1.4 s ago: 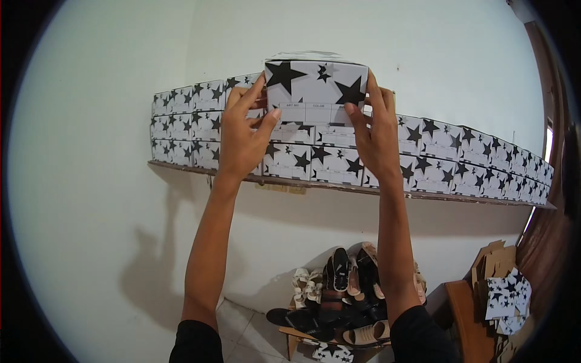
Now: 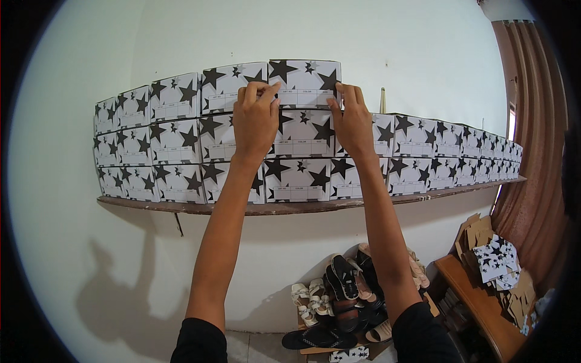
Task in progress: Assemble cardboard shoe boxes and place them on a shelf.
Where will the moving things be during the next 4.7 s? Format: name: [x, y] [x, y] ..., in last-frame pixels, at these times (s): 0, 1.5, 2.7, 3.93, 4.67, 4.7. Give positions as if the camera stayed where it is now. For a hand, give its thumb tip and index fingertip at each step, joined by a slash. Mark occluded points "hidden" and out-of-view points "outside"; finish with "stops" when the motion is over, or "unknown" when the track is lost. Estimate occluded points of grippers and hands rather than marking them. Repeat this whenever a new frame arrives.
left hand: [277, 102]/[278, 85] [309, 267]/[291, 234] outside/[472, 347] [509, 288]/[505, 278] [489, 284]/[489, 272] [488, 285]/[488, 272]
right hand: [332, 100]/[340, 87] [323, 262]/[334, 223] unknown

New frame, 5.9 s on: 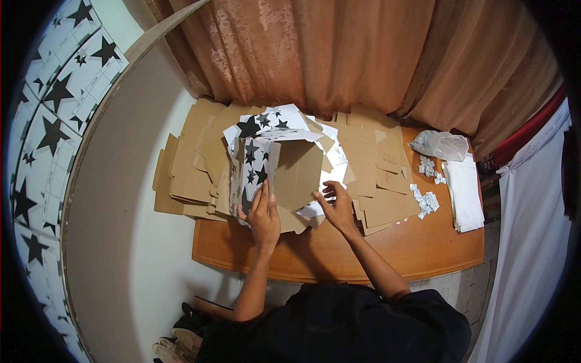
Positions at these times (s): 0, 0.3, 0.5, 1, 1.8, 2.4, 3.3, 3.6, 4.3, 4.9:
star-patterned shoe box: [281, 180] [316, 199] [362, 215] [439, 246] [441, 257] [433, 244] [427, 244] [424, 242] [467, 233] [468, 222]
left hand: [273, 199]/[267, 184] [301, 212]/[298, 201] [336, 226]/[331, 214] [404, 251]/[403, 244] [411, 249]/[408, 240] [417, 239]/[414, 229] [416, 250]/[414, 229] [410, 243]/[403, 227] [448, 236]/[451, 219] [431, 238]/[445, 221]
right hand: [316, 194]/[324, 185] [347, 204]/[361, 189] [387, 210]/[385, 203] [460, 231]/[458, 220] [461, 246]/[462, 233] [435, 241]/[440, 225] [429, 233]/[443, 210] [427, 235]/[446, 212] [479, 218]/[474, 215] [484, 227]/[479, 223]

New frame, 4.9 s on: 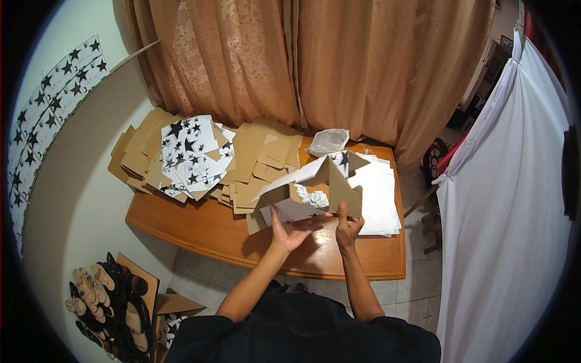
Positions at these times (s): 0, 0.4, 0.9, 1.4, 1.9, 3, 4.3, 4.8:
star-patterned shoe box: [307, 192] [277, 191] [289, 190] [279, 196] [278, 193] [291, 212] [292, 212] [296, 218]
left hand: [268, 206]/[305, 204] [273, 195]/[286, 194] [297, 203]/[262, 186] [280, 190]/[247, 180] [271, 189]/[233, 155] [292, 217]/[265, 172] [287, 211]/[256, 177] [284, 210]/[270, 184]
right hand: [341, 205]/[337, 202] [324, 231]/[327, 217] [296, 231]/[311, 189] [307, 241]/[304, 201] [335, 229]/[322, 204] [298, 232]/[302, 192] [294, 225]/[302, 195] [298, 225]/[310, 195]

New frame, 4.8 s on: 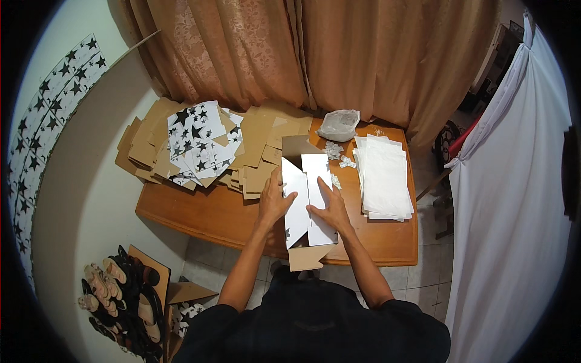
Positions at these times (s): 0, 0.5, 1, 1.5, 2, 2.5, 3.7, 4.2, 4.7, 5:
star-patterned shoe box: [307, 202] [308, 207] [306, 205] [307, 204] [308, 206] [309, 220] [311, 201] stops
left hand: [294, 194]/[279, 168] [293, 167]/[294, 141] [293, 190]/[298, 181] [292, 189]/[295, 183] [293, 193]/[295, 183] [295, 210]/[298, 180] [286, 233]/[288, 190] [286, 233]/[291, 193] [288, 230]/[291, 190] [289, 230]/[291, 192]
right hand: [309, 210]/[320, 178] [310, 215]/[317, 183] [309, 214]/[317, 183] [312, 212]/[319, 182] [312, 214]/[318, 184] [317, 229]/[314, 195] [350, 206]/[357, 180] [333, 227]/[327, 201] [332, 224]/[325, 208] [330, 218]/[327, 200]

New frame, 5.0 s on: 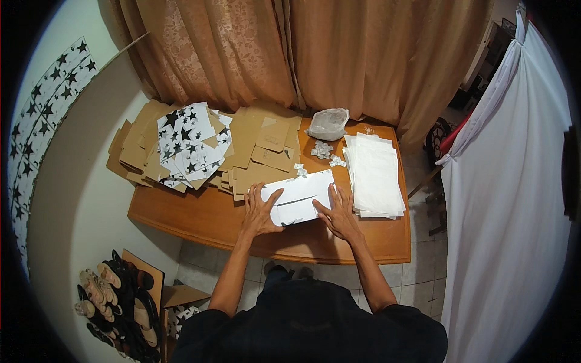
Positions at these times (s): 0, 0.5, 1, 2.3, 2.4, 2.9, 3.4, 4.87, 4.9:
star-patterned shoe box: [298, 199] [304, 179] [298, 162] [304, 205] [304, 208] [302, 216] [303, 216] [301, 212] [301, 211]
left hand: [280, 230]/[281, 191] [294, 213]/[265, 178] [307, 198]/[273, 183] [275, 230]/[264, 213] [275, 236]/[265, 219] [276, 241]/[268, 231] [271, 238]/[267, 232] [272, 172]/[270, 161] [271, 172]/[269, 161]
right hand: [321, 217]/[317, 199] [327, 195]/[359, 184] [323, 197]/[323, 187] [331, 237]/[342, 212] [332, 240]/[341, 217] [329, 241]/[339, 222] [333, 236]/[340, 225] [333, 184]/[340, 170] [332, 184]/[339, 172]

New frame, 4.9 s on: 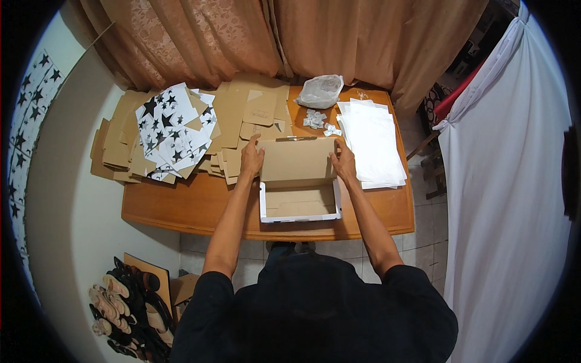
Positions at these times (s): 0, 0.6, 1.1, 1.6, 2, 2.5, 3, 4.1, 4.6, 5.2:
white tissue paper sheet: [373, 142] [373, 142] [373, 142] [371, 151] [369, 150] [381, 139] [386, 142] [298, 189] [296, 195] [298, 196]
left hand: [264, 148]/[261, 136] [274, 153]/[271, 140] [354, 165]/[349, 155] [352, 167]/[344, 159] [350, 174]/[342, 166] [358, 144]/[350, 134] [375, 124]/[366, 76] [255, 192]/[254, 190] [256, 197]/[252, 199] [258, 196]/[254, 199]
right hand: [330, 155]/[337, 141] [343, 168]/[350, 155] [387, 176]/[393, 169] [387, 167]/[391, 159] [384, 168]/[393, 159] [399, 151]/[396, 146] [409, 159]/[404, 158] [338, 175]/[342, 165] [335, 181]/[341, 172] [337, 184]/[342, 177]

